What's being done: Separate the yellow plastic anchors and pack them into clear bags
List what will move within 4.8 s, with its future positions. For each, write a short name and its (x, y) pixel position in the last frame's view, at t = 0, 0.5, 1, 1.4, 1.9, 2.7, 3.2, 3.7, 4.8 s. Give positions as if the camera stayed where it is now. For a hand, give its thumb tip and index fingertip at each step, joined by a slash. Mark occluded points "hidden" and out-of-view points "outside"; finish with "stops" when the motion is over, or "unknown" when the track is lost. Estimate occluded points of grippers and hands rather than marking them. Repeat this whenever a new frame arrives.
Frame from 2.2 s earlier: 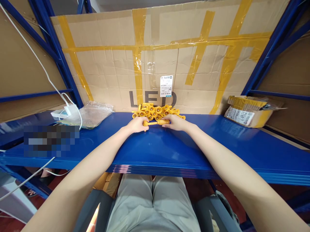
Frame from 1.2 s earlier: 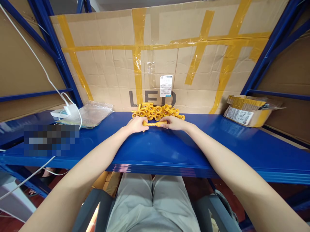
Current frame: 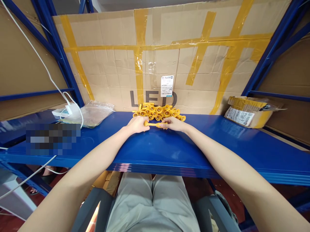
yellow plastic anchor: (156, 124) (156, 123) (156, 123) (156, 122) (156, 122) (156, 122) (157, 109) (150, 99) hidden
left hand: (148, 127)/(148, 124) (148, 126)/(148, 125) (149, 126)/(148, 124) (149, 126)/(148, 123) (151, 125)/(149, 122) (152, 124)/(148, 122) (148, 112)/(145, 107) (131, 113)/(131, 114) unknown
right hand: (159, 126)/(161, 128) (159, 127)/(161, 125) (159, 122)/(163, 126) (159, 121)/(161, 123) (160, 125)/(162, 121) (160, 124)/(161, 123) (162, 113)/(164, 110) (153, 102)/(151, 98) (172, 107)/(172, 104)

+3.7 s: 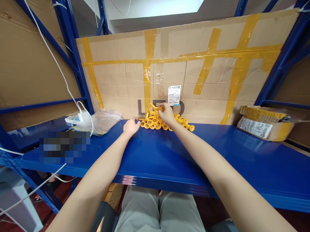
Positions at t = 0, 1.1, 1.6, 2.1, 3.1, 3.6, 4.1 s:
pile of yellow plastic anchors: (164, 122) (165, 122) (168, 122) (171, 122) (195, 125) stops
right hand: (161, 111)/(158, 106) (180, 116)/(179, 113) (187, 121)/(185, 117) (190, 119)/(188, 118) (216, 121)/(217, 122) stops

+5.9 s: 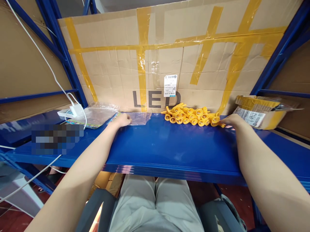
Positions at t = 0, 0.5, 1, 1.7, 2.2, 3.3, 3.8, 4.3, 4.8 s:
clear bag with colorful header: (132, 119) (132, 119) (131, 120) (131, 119) (132, 119) (142, 121) (146, 122) (148, 122) (151, 124)
yellow plastic anchor: (223, 122) (224, 117) (226, 109) (172, 108) (155, 123) (149, 124) (145, 124) (140, 124) (141, 126)
left hand: (130, 121)/(130, 123) (131, 120)/(131, 122) (130, 119)/(129, 121) (146, 125)/(149, 124) (144, 125)/(143, 122) unknown
right hand: (218, 124)/(221, 124) (222, 120)/(225, 117) (232, 115)/(234, 111) (177, 112)/(178, 107) (161, 126)/(160, 123) (154, 127)/(155, 127) (152, 128)/(152, 124) (150, 131)/(147, 123) (152, 130)/(147, 122)

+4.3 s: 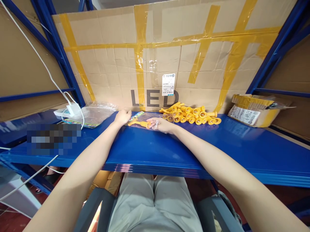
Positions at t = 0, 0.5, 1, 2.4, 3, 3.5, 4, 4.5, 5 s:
yellow plastic anchor: (139, 123) (140, 125) (138, 125) (131, 123) stops
yellow plastic anchor: hidden hidden hidden hidden (209, 115) (209, 109) (204, 106) (202, 92) (161, 107)

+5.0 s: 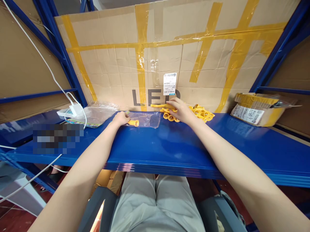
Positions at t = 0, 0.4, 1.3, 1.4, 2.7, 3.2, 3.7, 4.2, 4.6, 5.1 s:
clear bag with colorful header: (142, 120) (142, 120) (144, 122) (145, 122) (150, 125) (151, 125) (151, 124) (151, 126) (150, 125) (147, 123)
yellow plastic anchor: (132, 122) (132, 122) (135, 126) (136, 126) (142, 129) (141, 129) (141, 128) (141, 130) (141, 129) (138, 127)
yellow plastic anchor: (162, 106) (160, 114) (153, 121) (151, 122) (150, 122) (150, 122) (150, 121) (150, 122) (149, 121) (146, 120)
left hand: (128, 119)/(129, 119) (128, 119)/(129, 119) (139, 121)/(138, 117) (140, 121)/(139, 117) (147, 121)/(145, 117) (147, 121)/(145, 117) (147, 122)/(144, 118) (147, 123)/(144, 120) (146, 124)/(144, 119) (143, 121)/(140, 117)
right hand: (170, 109)/(164, 103) (163, 117)/(162, 113) (158, 125)/(158, 123) (157, 126)/(156, 124) (155, 112)/(153, 117) (157, 114)/(158, 117) (161, 111)/(163, 115) (162, 116)/(161, 116) (160, 116)/(160, 116) (157, 119)/(157, 118)

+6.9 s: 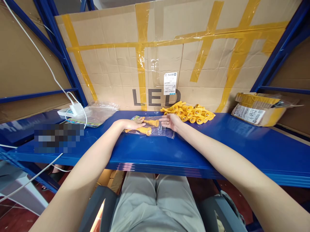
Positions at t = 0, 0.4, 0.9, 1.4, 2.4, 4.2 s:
clear bag with colorful header: (152, 126) (150, 125) (150, 125) (149, 124) (145, 122) (143, 121)
yellow plastic anchor: (141, 130) (140, 128) (140, 128) (140, 128) (138, 127) (135, 126)
yellow plastic anchor: (151, 122) (149, 121) (149, 120) (148, 119) (143, 118) (141, 117)
left hand: (147, 124)/(145, 120) (144, 118)/(142, 120) (140, 112)/(143, 116) (145, 116)/(143, 118) (141, 119)/(140, 118) (139, 116)/(137, 115)
right hand: (166, 116)/(162, 115) (162, 119)/(158, 118) (155, 125)/(154, 116) (154, 123)/(153, 117) (158, 122)/(156, 124) unknown

